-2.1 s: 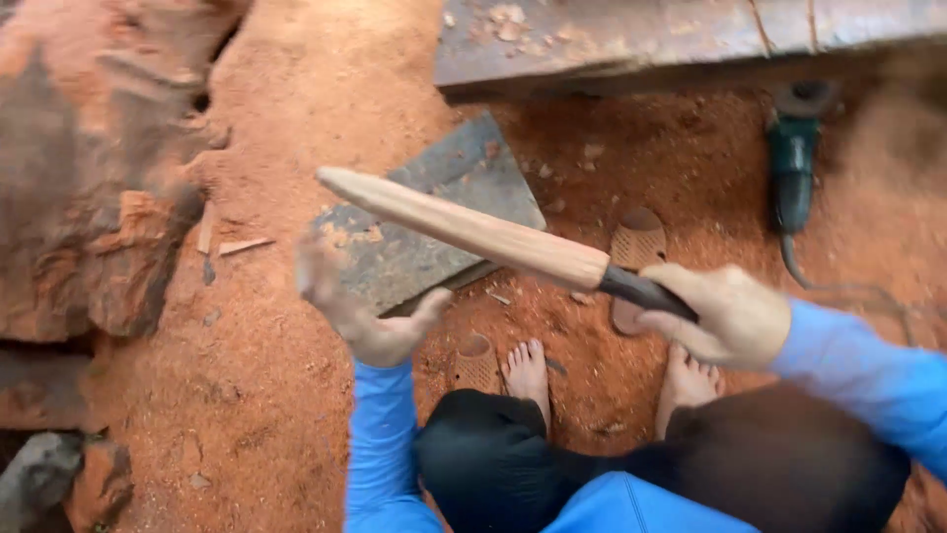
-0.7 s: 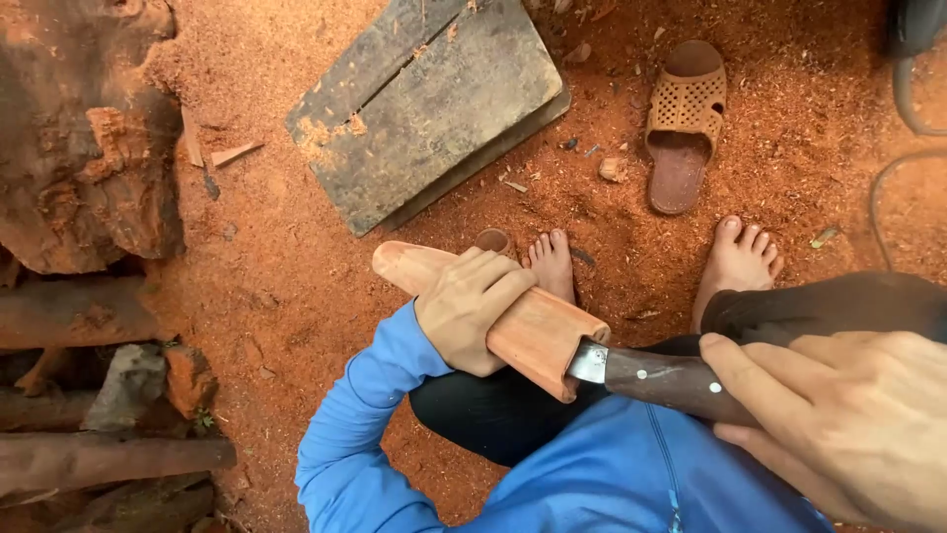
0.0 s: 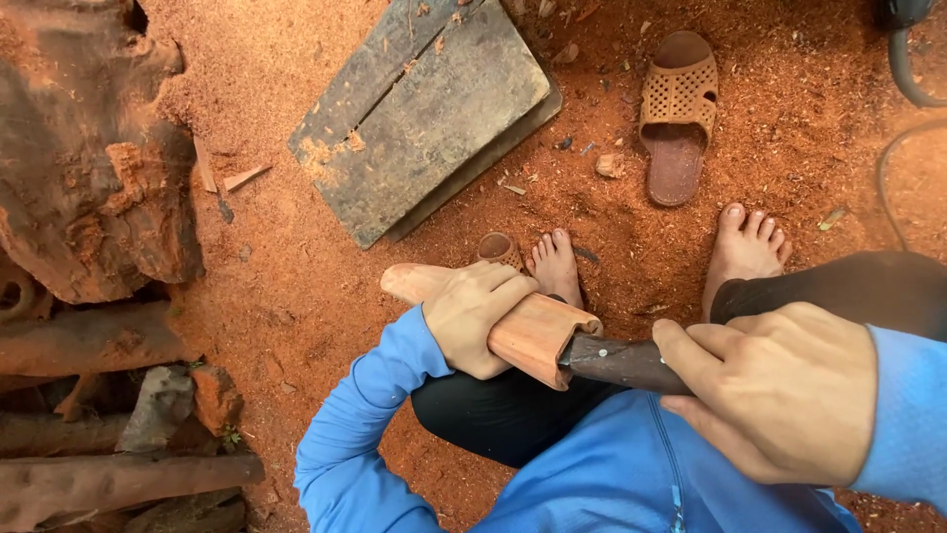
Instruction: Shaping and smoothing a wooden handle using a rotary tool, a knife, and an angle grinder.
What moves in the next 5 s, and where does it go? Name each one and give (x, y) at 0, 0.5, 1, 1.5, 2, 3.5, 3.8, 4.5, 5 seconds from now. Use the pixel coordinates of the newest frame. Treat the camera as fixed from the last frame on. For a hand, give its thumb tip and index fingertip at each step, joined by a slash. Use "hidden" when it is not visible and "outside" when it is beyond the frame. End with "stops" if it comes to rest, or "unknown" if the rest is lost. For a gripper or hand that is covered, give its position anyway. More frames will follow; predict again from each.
light wooden knife sheath: (515, 320) (518, 316) (510, 316) (510, 316) (494, 301) (495, 276) (502, 287) (481, 264) (422, 241)
curved knife with dark handle: (604, 360) (618, 328) (588, 335) (593, 348) (606, 352) (572, 266) (581, 281) (549, 208) (344, 174)
left hand: (516, 346)/(539, 290) (510, 346)/(553, 296) (524, 345)/(546, 293) (512, 337)/(534, 288) (507, 333)/(524, 276) (523, 317)/(509, 260) (535, 319)/(513, 274) (510, 279)/(522, 237) (448, 247)/(413, 206)
right hand: (678, 397)/(672, 327) (703, 355)/(679, 298) (697, 382)/(668, 320) (688, 377)/(664, 346) (707, 368)/(682, 355) (662, 269)/(628, 243) (672, 285)/(655, 253) (815, 203)/(826, 103) (744, 266)/(726, 215)

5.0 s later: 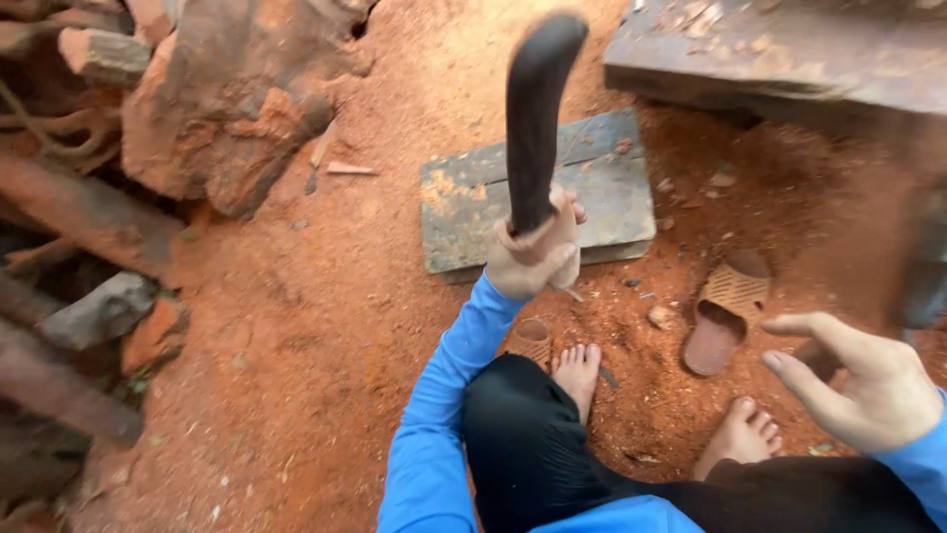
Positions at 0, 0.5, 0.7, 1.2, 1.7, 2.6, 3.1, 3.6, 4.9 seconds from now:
light wooden knife sheath: (555, 237) (530, 270) (518, 267) (516, 260) (518, 260) (564, 276) (559, 279) (560, 276) (501, 275)
curved knife with dark handle: (531, 163) (603, 280) (598, 273) (606, 272) (611, 265) (636, 285) (632, 305) (619, 323) (634, 347)
left hand: (569, 251)/(567, 208) (579, 299)/(566, 240) (567, 286)/(566, 234) (564, 281)/(573, 228) (559, 292)/(579, 234) (593, 300)/(595, 252) (590, 293)/(589, 257) (584, 287)/(590, 257) (538, 310)/(570, 267)
right hand: (782, 364)/(781, 320) (789, 277)/(771, 239) (799, 278)/(782, 233) (794, 280)/(809, 251) (795, 278)/(806, 261) (714, 371)/(705, 326) (704, 391)/(684, 356) (692, 425)/(655, 382) (722, 428)/(727, 368)

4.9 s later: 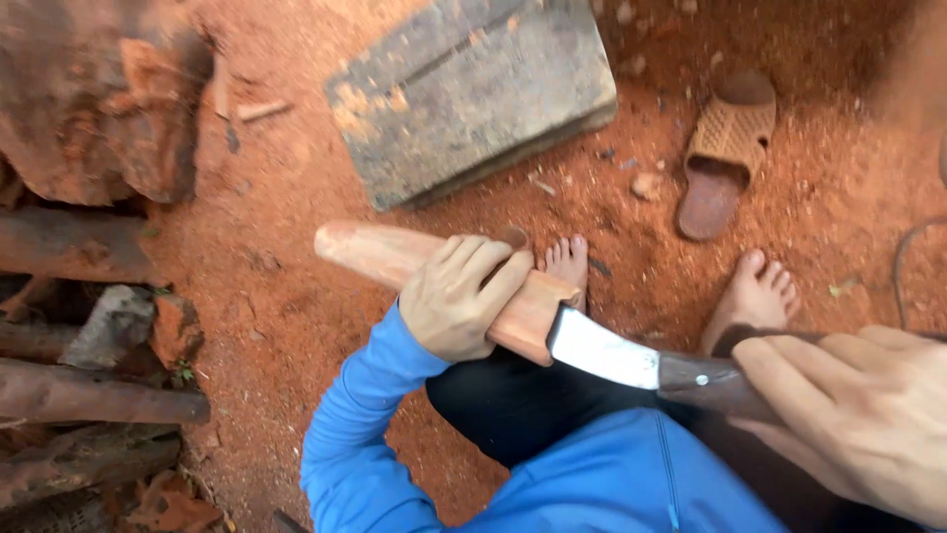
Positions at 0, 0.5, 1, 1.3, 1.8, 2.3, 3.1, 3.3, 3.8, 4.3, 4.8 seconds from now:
light wooden knife sheath: (448, 278) (430, 285) (406, 285) (398, 281) (363, 260) (365, 241) (433, 161) (476, 119) (483, 128) (480, 109) (480, 109)
curved knife with dark handle: (621, 358) (730, 375) (817, 389) (919, 115) outside outside outside stops
teal angle grinder: (932, 11) (932, 11) (932, 11) (932, 11) (932, 11) (932, 11) (932, 11) outside outside (800, 176) (600, 237)
left hand: (506, 305)/(530, 251) (483, 294)/(510, 256) (460, 301)/(472, 241) (438, 270)/(415, 231) (396, 270)/(345, 248) (397, 247)/(336, 200) (478, 128)/(448, 106) (548, 105)/(517, 49) (549, 127)/(558, 79) (628, 181)/(605, 107) (743, 276)/(744, 225)

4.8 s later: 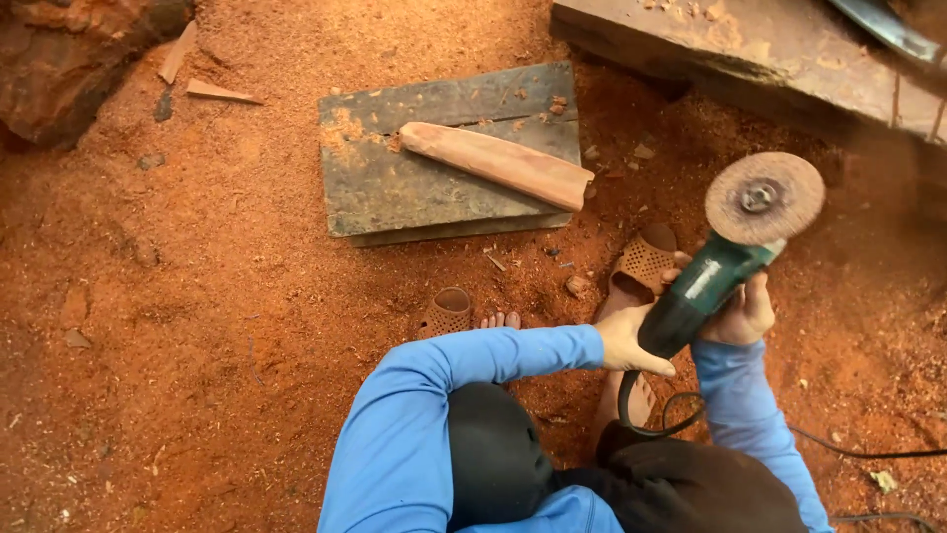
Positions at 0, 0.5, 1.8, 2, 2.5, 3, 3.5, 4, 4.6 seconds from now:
light wooden knife sheath: (497, 161) (497, 161) (540, 287) (518, 298) (452, 274) (490, 191) (527, 232) (527, 211) (510, 206)
teal angle grinder: (713, 274) (718, 282) (837, 407) (805, 421) (739, 333) (672, 218) (598, 193) (558, 227) (522, 187)
left hand: (666, 371)/(670, 333) (669, 397)/(663, 360) (545, 319)/(538, 250) (526, 329)/(514, 265) (503, 297)/(481, 286) (444, 221)/(426, 197) (469, 286)/(469, 280) (473, 268)/(491, 282) (466, 263)/(480, 248)
right hand: (761, 279)/(707, 237) (796, 308)/(719, 271) (806, 389)/(787, 328) (799, 385)/(782, 325) (768, 317)/(784, 262) (721, 284)/(724, 239) (648, 290)/(656, 232) (628, 326)/(628, 262) (593, 282)/(606, 239)

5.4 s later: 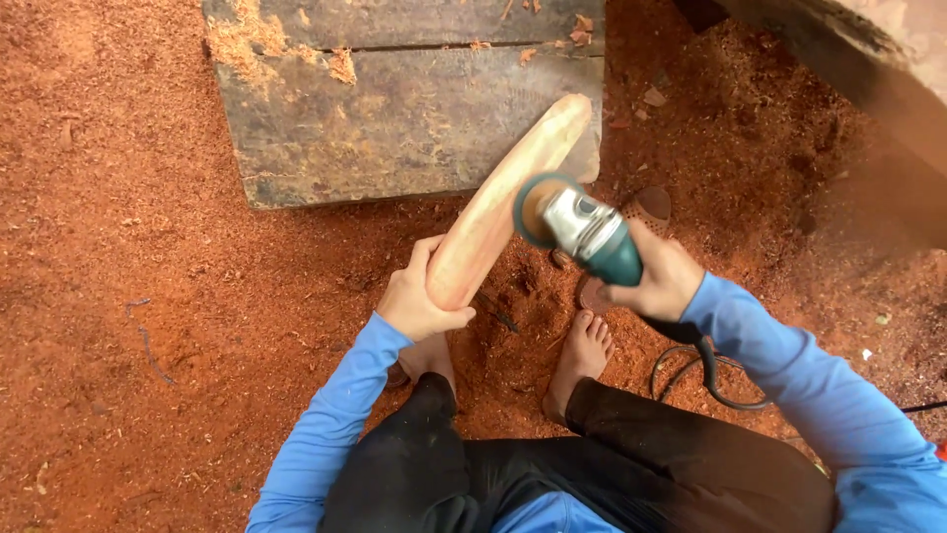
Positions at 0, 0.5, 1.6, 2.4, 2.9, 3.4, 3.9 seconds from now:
teal angle grinder: (604, 247) (648, 181) (630, 199) (599, 244) (649, 184) (613, 225) (615, 216)
left hand: (476, 313)/(447, 239) (473, 312)/(448, 239) (462, 307)/(446, 233) (457, 302)/(432, 232) stops
right hand: (592, 298)/(604, 243) (631, 233)/(656, 186) (609, 245)/(642, 201) (595, 291)/(605, 234) (628, 235)/(660, 190) (605, 274)/(618, 223) (597, 272)/(625, 222)

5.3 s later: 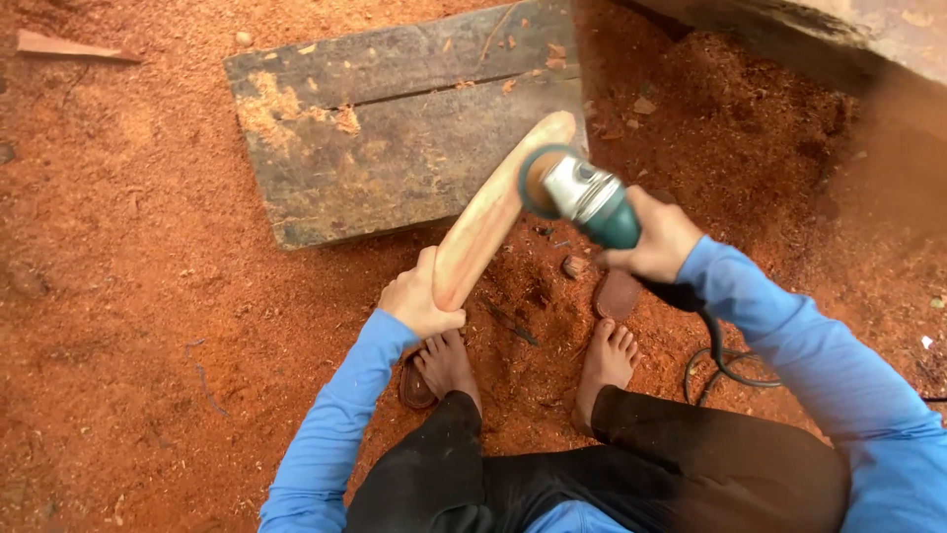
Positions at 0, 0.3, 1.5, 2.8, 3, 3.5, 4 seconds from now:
teal angle grinder: (602, 210) (623, 188) (579, 250) (651, 186) (597, 298) (565, 318) (578, 274)
left hand: (460, 316)/(439, 259) (461, 316)/(442, 261) (426, 259)/(447, 251) (435, 276)/(445, 280) (435, 272)/(456, 273) (441, 274)/(457, 269) (443, 279)/(463, 282)
right hand: (589, 264)/(611, 213) (599, 244)/(627, 196) (573, 302)/(584, 249) (646, 244)/(651, 175) (617, 341)/(596, 280) (581, 362)/(567, 299) (588, 322)/(584, 262)

